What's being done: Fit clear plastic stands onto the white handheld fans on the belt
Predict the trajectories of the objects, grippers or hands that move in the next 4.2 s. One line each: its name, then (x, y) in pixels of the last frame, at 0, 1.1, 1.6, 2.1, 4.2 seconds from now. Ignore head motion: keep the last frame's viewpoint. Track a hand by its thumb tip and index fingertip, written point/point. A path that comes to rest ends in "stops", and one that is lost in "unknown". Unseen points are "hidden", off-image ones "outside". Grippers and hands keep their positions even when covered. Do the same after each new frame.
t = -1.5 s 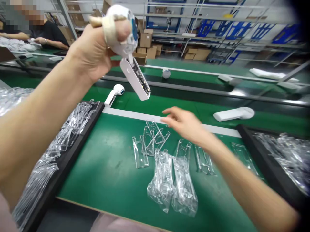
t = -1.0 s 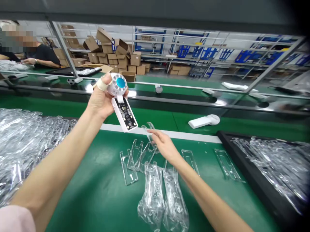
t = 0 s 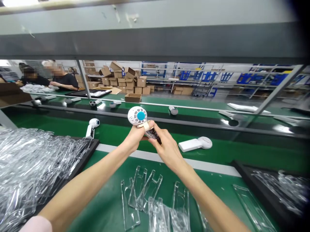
white handheld fan: (144, 124) (134, 131) (125, 129) stops
white handheld fan: (92, 127) (81, 124) hidden hidden (165, 135)
clear plastic stand: (153, 135) (139, 129) (130, 128) stops
clear plastic stand: (152, 190) (152, 190) (153, 187) (155, 167) (171, 139)
left hand: (156, 122)/(154, 124) (108, 111)/(100, 109) unknown
right hand: (151, 139)/(152, 124) (146, 118)/(145, 123) (154, 167)/(160, 172) (161, 161)/(158, 157) (179, 131)/(177, 136)

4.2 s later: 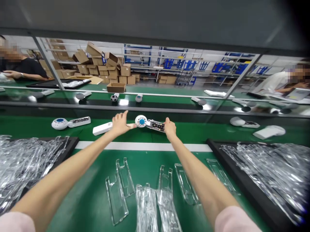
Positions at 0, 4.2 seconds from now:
clear plastic bags: (156, 209) (146, 191)
right hand: (164, 118)/(161, 123) (168, 178)/(158, 170)

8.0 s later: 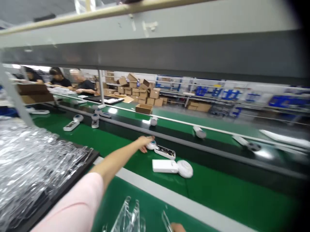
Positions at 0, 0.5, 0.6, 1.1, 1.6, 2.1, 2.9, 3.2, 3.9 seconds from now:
white handheld fan: (160, 150) (147, 130) (145, 127) (153, 187) outside outside outside (245, 206) (224, 192)
white handheld fan: (172, 168) (172, 168) (172, 168) (172, 168) (172, 168) (172, 168) (172, 168) (172, 168) (139, 140)
clear plastic stand: hidden hidden hidden outside outside hidden outside (259, 228) (232, 202)
left hand: (156, 139)/(150, 141) (154, 125)/(145, 116) (152, 116)/(144, 111) (160, 145)/(153, 141) outside/(210, 187) unknown

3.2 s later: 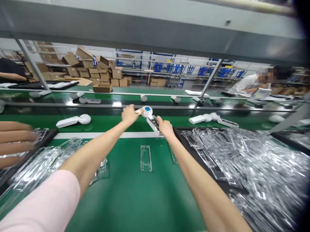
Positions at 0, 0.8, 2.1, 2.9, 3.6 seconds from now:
white handheld fan: (152, 119) (144, 117) (144, 117) (134, 116) (84, 115)
white handheld fan: (74, 121) (94, 103) (162, 105) (125, 109) (125, 109)
white handheld fan: (200, 119) (200, 119) (200, 119) (200, 119) (174, 98)
clear plastic stand: (155, 124) (147, 120) (147, 120) (133, 119) (83, 118)
clear plastic stand: (146, 158) (146, 157) (165, 122) (137, 120) (112, 119)
clear plastic stand: (173, 153) (173, 153) (173, 153) (176, 152) (180, 122)
left hand: (144, 110)/(136, 106) (98, 104)/(94, 99) (173, 109)/(166, 109) (148, 110)/(144, 107) (174, 100)/(171, 99)
right hand: (158, 117)/(158, 126) (150, 161)/(138, 159) (174, 114)/(167, 115) (182, 159)/(170, 151) (181, 121)/(181, 118)

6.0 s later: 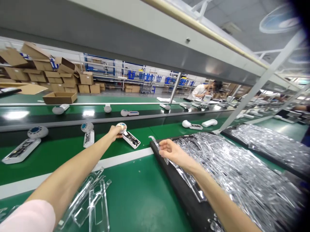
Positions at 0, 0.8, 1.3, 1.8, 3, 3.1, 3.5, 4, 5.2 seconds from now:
white handheld fan: (128, 135) (104, 131) (97, 125) hidden (54, 149) stops
white handheld fan: (192, 125) (192, 125) (192, 125) (192, 125) (192, 125) (192, 125) (192, 125) (192, 125) (138, 134)
clear plastic stand: (158, 148) (109, 141) (112, 137) hidden (61, 152) stops
pile of clear plastic stands: outside outside outside outside outside outside outside (119, 219) (116, 188)
left hand: (128, 127)/(123, 126) (108, 121)/(110, 120) (108, 127)/(106, 120) (14, 181)/(23, 152) outside outside outside/(24, 211) outside/(103, 186) (136, 128)/(133, 134)
right hand: (160, 150)/(158, 144) (114, 152)/(120, 132) (126, 125)/(115, 133) unknown

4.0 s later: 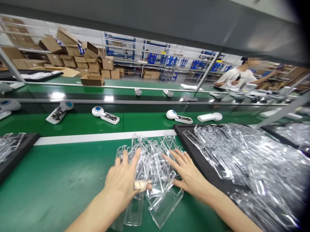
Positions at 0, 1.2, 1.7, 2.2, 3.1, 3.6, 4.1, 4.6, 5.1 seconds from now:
white handheld fan: (179, 117) (164, 116) (136, 98) (48, 119) (64, 100) (79, 105) (98, 106) stops
white handheld fan: (210, 117) (210, 117) (210, 117) (210, 117) (210, 117) (210, 117) (210, 117) (155, 114) (132, 88)
clear plastic stand: hidden (167, 143) (140, 135) (94, 123) (81, 114) (98, 97) (100, 111) (99, 109) (99, 109)
clear plastic stand: hidden hidden hidden hidden hidden hidden (141, 141) (152, 140) (152, 115)
pile of clear plastic stands: (150, 173) (145, 154) stops
left hand: (148, 183)/(138, 149) (163, 110)/(157, 116) (145, 95)/(134, 87) (56, 84)/(76, 92) (86, 97)/(100, 100) (108, 103)/(107, 93) (105, 103)/(98, 104) (166, 123)/(168, 112) (139, 89)/(141, 86)
right hand: (173, 175)/(162, 155) (167, 149)/(163, 148) unknown

